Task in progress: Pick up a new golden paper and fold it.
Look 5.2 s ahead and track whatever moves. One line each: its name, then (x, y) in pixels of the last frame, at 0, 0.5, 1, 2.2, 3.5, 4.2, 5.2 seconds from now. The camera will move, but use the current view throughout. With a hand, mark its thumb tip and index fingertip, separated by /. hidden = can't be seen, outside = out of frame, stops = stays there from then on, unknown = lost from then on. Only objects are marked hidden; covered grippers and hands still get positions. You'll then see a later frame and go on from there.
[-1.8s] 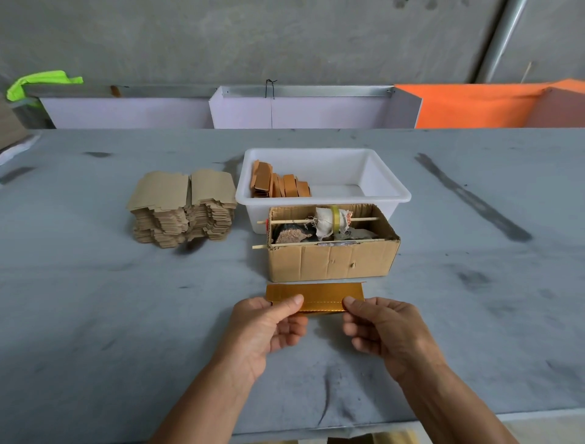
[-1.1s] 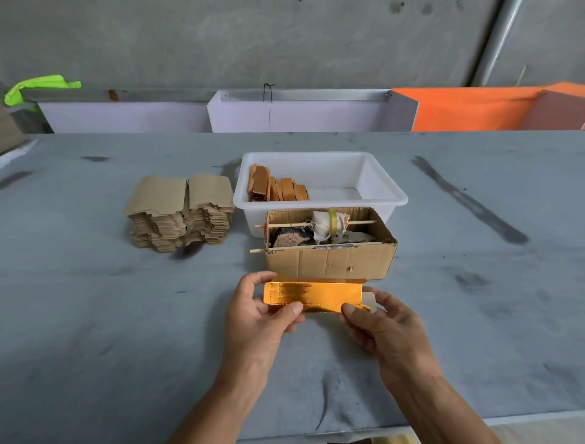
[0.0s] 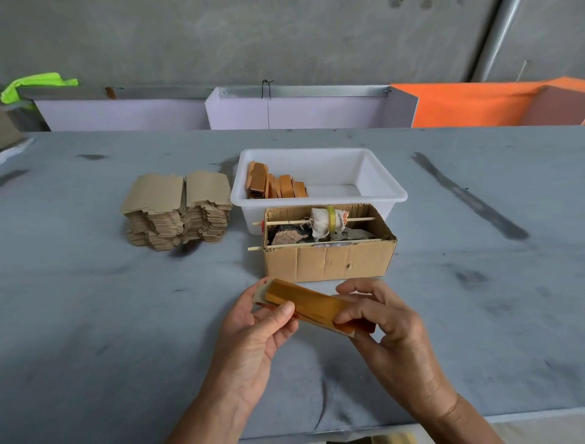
golden paper sleeve: (312, 306) (304, 310) (319, 316) (305, 290) (310, 283) (296, 281) (299, 283)
left hand: (294, 313)/(285, 278) (295, 311)/(276, 279) (305, 319)/(301, 301) (284, 293)/(278, 289) (306, 293)/(297, 289) (301, 287)/(296, 283) (303, 289)/(296, 287)
right hand: (347, 328)/(335, 324) (320, 318)/(318, 320) (315, 314)/(320, 312) (314, 303)/(337, 262) (324, 284)/(329, 289) (338, 277)/(337, 288) (328, 236)/(345, 227)

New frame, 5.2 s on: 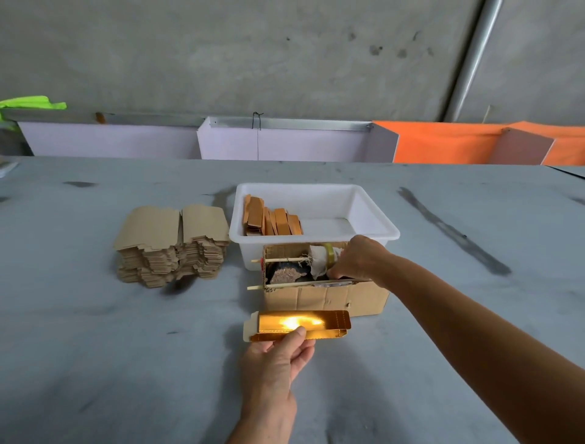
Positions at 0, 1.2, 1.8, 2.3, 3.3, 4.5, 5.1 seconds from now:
golden paper sleeve: (300, 324) (302, 327) (304, 325) (315, 302) (315, 305) (316, 302) (322, 313)
left hand: (304, 331)/(296, 329) (306, 333)/(299, 329) (308, 331)/(302, 325) (318, 307)/(311, 304) (317, 309)/(312, 312) (319, 306)/(312, 300) (324, 320)/(323, 319)
right hand: (326, 274)/(343, 264) (318, 272)/(338, 265) (333, 275)/(342, 272) (337, 269)/(342, 266) (341, 292)/(347, 292) (344, 305)/(348, 320) (327, 326)/(344, 348)

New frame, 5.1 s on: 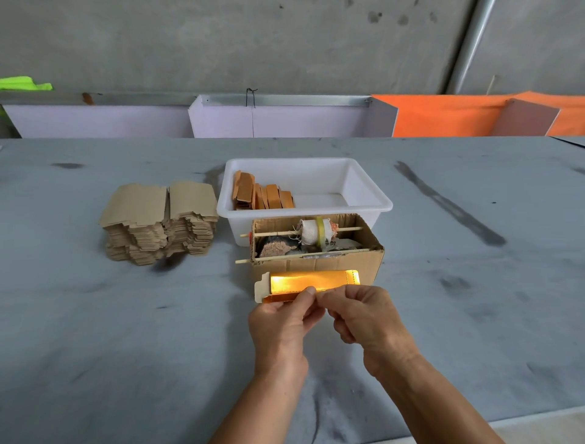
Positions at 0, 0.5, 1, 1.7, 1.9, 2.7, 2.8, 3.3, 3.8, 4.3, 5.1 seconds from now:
golden paper sleeve: (310, 284) (309, 285) (310, 285) (308, 286) (307, 286) (304, 274) (303, 273) (312, 275) (318, 284) (320, 287) (323, 285)
left hand: (313, 291)/(312, 290) (308, 291)/(308, 288) (308, 292)/(310, 290) (314, 291)/(305, 287) (311, 289)/(304, 288) (304, 272)/(291, 272) (303, 269)/(290, 268) (312, 275)/(302, 277) (315, 284)/(304, 286) (317, 284)/(303, 284) (321, 296)/(320, 298)
right hand: (315, 296)/(329, 316) (313, 298)/(322, 308) (312, 299)/(319, 311) (312, 300)/(316, 315) (311, 299)/(317, 315) (309, 294)/(315, 318) (313, 297)/(318, 318) (315, 290)/(313, 310) (315, 296)/(323, 315) (318, 299)/(321, 318) (321, 297)/(329, 314)

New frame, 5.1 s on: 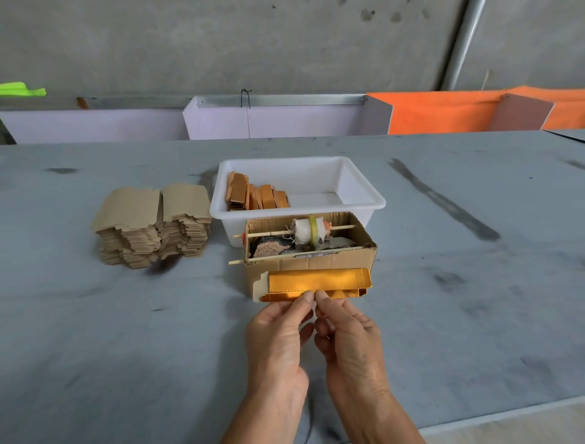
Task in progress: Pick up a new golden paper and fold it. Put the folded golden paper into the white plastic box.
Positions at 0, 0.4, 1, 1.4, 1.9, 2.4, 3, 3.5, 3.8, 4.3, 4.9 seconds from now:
golden paper sleeve: (314, 284) (307, 290) (295, 286) (274, 242) (278, 172) (271, 204) (276, 200) stops
golden paper with brown backing: hidden hidden hidden hidden hidden hidden (177, 196) (177, 195) (176, 194) (179, 167) (282, 264)
left hand: (314, 295)/(313, 296) (304, 300)/(299, 294) (280, 280)/(272, 283) (236, 221)/(246, 231) (244, 216)/(259, 219) (242, 218)/(256, 222) (226, 247)/(232, 233) (220, 255)/(221, 246) (213, 260)/(215, 252) (200, 263)/(202, 255) (238, 254)/(240, 250)
right hand: (314, 295)/(322, 312) (321, 294)/(331, 302) (316, 294)/(323, 295) (294, 258)/(301, 251) (285, 184)/(287, 182) (274, 193)/(272, 195) (186, 210)/(194, 199) (183, 207)/(175, 203) (190, 204)/(180, 207) (210, 161)/(209, 164) (323, 269)/(325, 266)

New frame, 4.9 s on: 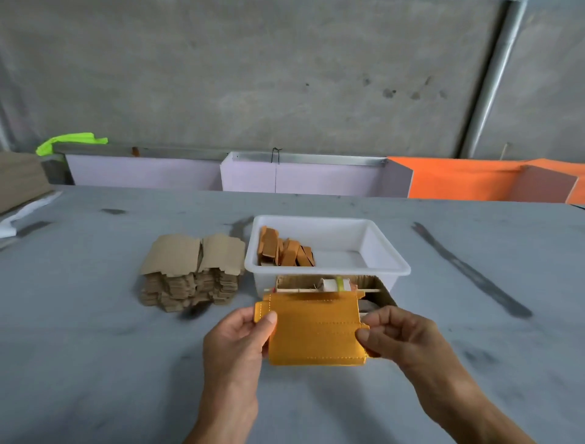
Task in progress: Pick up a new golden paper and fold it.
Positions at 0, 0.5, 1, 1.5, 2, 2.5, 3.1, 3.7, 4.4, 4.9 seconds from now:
golden paper with brown backing: (314, 328) (326, 345) (324, 396) (323, 398) (323, 402) (322, 402) (323, 403) (315, 396) (313, 399) (327, 406)
left hand: (273, 312)/(276, 309) (290, 340)/(293, 337) (301, 426)/(296, 435) (304, 431)/(301, 436) (303, 416)/(297, 434) (302, 420)/(284, 431) (286, 427)/(290, 426) outside/(320, 432) outside (303, 384)/(292, 366)
right hand: (353, 337)/(356, 334) (360, 338)/(360, 337) (355, 412)/(362, 426) (348, 426)/(346, 428) (345, 409)/(350, 417) (343, 415)/(357, 417) (354, 420)/(350, 421) (348, 436)/(333, 432) (377, 441)/(358, 426) (389, 443)/(372, 443)

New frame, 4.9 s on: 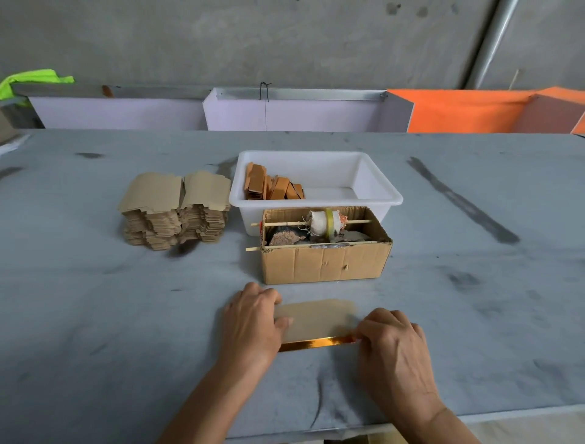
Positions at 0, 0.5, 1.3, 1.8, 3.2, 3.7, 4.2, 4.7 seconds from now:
golden paper with brown backing: (314, 324) (309, 326) (310, 330) (310, 334) (310, 336) (309, 335) (310, 321) (309, 307)
left hand: (293, 307)/(282, 292) (292, 306)/(285, 295) (298, 311)/(292, 295) (298, 305)/(306, 303) (268, 346)/(273, 340) (315, 348)/(288, 314) (294, 350)/(294, 317) (286, 307)/(281, 292)
right hand: (372, 351)/(356, 352) (321, 301)/(319, 289) (325, 315)/(324, 302) (327, 305)/(317, 306) (361, 334)/(343, 336) (333, 355)/(333, 333) (341, 335)/(342, 345) (342, 309)/(345, 305)

